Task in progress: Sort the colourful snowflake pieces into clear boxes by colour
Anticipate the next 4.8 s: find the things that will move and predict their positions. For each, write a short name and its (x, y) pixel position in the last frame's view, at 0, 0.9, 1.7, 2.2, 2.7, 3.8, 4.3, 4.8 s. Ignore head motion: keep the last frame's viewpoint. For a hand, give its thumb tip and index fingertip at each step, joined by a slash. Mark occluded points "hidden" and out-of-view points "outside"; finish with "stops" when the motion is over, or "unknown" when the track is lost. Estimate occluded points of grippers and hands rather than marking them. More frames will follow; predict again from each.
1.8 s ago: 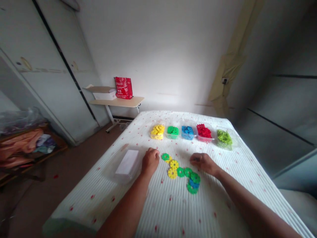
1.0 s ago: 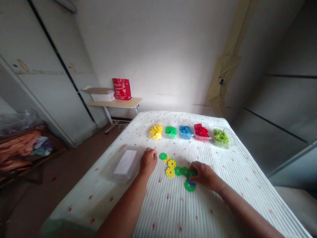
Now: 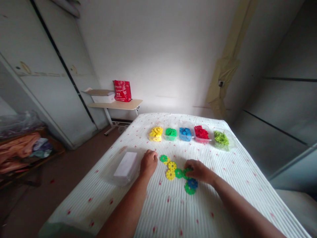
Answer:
blue snowflake piece: (193, 183) (193, 183) (194, 186) (190, 177) (190, 174) hidden hidden hidden
green snowflake piece: (190, 189) (190, 189) (190, 187) (189, 186) (187, 182) (187, 182) (185, 173) (182, 174)
left hand: (154, 157)/(157, 158) (154, 157)/(157, 157) (196, 194)/(193, 184) (192, 184)/(189, 171) (162, 160)/(165, 157) (158, 160)/(161, 157) stops
right hand: (189, 175)/(187, 172) (179, 140)/(180, 138) (200, 155)/(198, 155) (196, 163)/(196, 163) (190, 179)/(190, 176) (188, 188)/(185, 177) (187, 178)/(184, 173) (183, 178)/(181, 174)

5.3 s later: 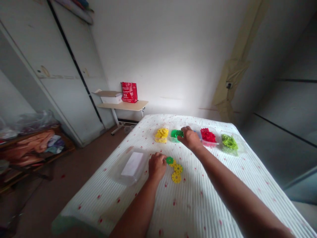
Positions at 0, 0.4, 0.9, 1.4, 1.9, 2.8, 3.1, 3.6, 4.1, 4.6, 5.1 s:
green snowflake piece: (169, 160) (169, 160) (169, 160) (169, 160) (169, 160) (169, 160) (169, 160) (170, 160) (180, 169) (180, 163) hidden
yellow snowflake piece: (178, 169) (178, 169) (180, 168) (177, 167) (176, 176) (161, 132) hidden hidden hidden hidden hidden
yellow snowflake piece: (176, 177) (176, 177) (176, 177) (176, 177) (176, 180) (162, 133) hidden hidden hidden hidden hidden
left hand: (163, 161)/(166, 159) (163, 161)/(167, 159) (183, 172)/(178, 168) (179, 171)/(176, 166) (176, 183)/(176, 176) (163, 134)/(161, 131) (158, 153)/(162, 151) (156, 155)/(161, 153) (157, 156)/(162, 153) (157, 156)/(162, 154) (175, 171)/(172, 160)
right hand: (177, 138)/(178, 134) (184, 165)/(183, 167) (192, 167)/(191, 169) (192, 166)/(191, 168) (193, 166)/(191, 167) (192, 166)/(191, 168) (187, 164)/(184, 164) (169, 162)/(169, 159) (180, 173)/(178, 169) (179, 163)/(180, 159) (187, 147)/(187, 144)

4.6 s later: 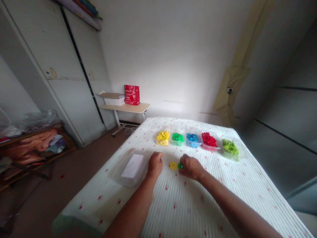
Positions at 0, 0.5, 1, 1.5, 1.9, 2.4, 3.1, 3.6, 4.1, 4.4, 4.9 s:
clear box of yellow pieces: (163, 138) (163, 138) (163, 138) (163, 138) (163, 138) (163, 138) (162, 142) (176, 166) (184, 173) stops
yellow snowflake piece: (173, 165) (173, 165) (173, 165) (167, 136) hidden hidden hidden hidden hidden hidden hidden
left hand: (158, 159)/(163, 156) (175, 174)/(173, 162) (173, 166)/(172, 162) (168, 140)/(168, 136) (175, 164)/(177, 164) (168, 153)/(169, 149) (165, 150)/(163, 149) (180, 185)/(180, 186) (159, 173)/(157, 160) (146, 173)/(141, 157) (140, 167)/(141, 157)
right hand: (179, 166)/(180, 162) (188, 150)/(188, 148) (211, 175)/(210, 179) (211, 173)/(211, 178) (211, 173)/(210, 177) stops

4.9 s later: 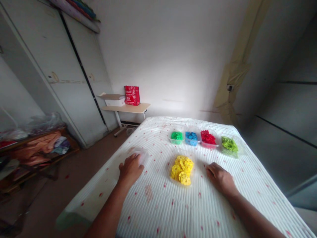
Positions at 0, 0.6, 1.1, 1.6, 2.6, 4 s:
clear lid with printed label: (133, 163) (133, 163) (133, 163) (145, 157) (182, 167) (182, 165)
left hand: (139, 165)/(141, 156) (144, 166)/(144, 158) (146, 168)/(139, 154) (153, 160)/(152, 147) (172, 160)/(172, 162) (177, 151)/(174, 154)
right hand: (209, 170)/(207, 173) (209, 170)/(208, 174) (209, 170)/(208, 174) (208, 170)/(206, 172) (194, 154)/(193, 151) (192, 152)/(197, 158)

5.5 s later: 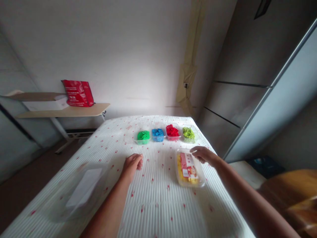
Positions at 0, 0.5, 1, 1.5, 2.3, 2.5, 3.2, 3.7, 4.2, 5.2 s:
clear box of yellow pieces: (189, 170) (217, 182) (210, 178) stops
clear box of green pieces: (143, 137) (143, 137) (143, 137) (142, 136) (138, 174) stops
clear lid with printed label: (189, 166) (218, 178) (211, 175) stops
plain clear lid: (83, 188) (83, 188) (83, 188) (83, 188) (83, 188) (84, 187) (85, 186) (142, 175) (143, 168) (141, 169)
left hand: (143, 155)/(142, 159) (144, 157)/(143, 159) (143, 153)/(143, 154) (141, 143)/(142, 143) (120, 191)/(124, 182) (93, 188)/(85, 172) (96, 176)/(101, 160) (122, 160)/(130, 162) (127, 154)/(130, 155) (128, 155)/(128, 159)
right hand: (193, 155)/(191, 153) (216, 163)/(212, 161) (204, 143)/(203, 140) (182, 128)/(179, 124) (144, 154)/(143, 149) (150, 148)/(150, 148) (148, 146)/(149, 144) (144, 147)/(143, 145) (150, 149)/(146, 147) (146, 151)/(148, 152)

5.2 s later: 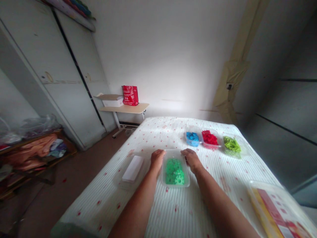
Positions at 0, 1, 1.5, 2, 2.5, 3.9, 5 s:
clear box of blue pieces: (193, 138) (193, 138) (189, 137) (172, 140) (172, 141) (163, 138) (163, 138)
clear box of red pieces: (210, 139) (210, 139) (210, 139) (210, 139) (210, 138) (178, 137) (178, 137)
clear box of lime pieces: (232, 146) (232, 146) (232, 146) (232, 146) (232, 146) (231, 145) (193, 136)
left hand: (165, 151)/(165, 155) (164, 151)/(164, 157) (166, 154)/(164, 159) (167, 154)/(166, 158) (163, 149)/(164, 147) (160, 145)/(159, 138) (166, 160)/(163, 163)
right hand: (181, 152)/(183, 154) (185, 148)/(186, 147) (190, 143)/(190, 142) (173, 143)/(172, 147) (200, 142)/(201, 139) (212, 141)/(211, 138) (193, 143)/(193, 141)

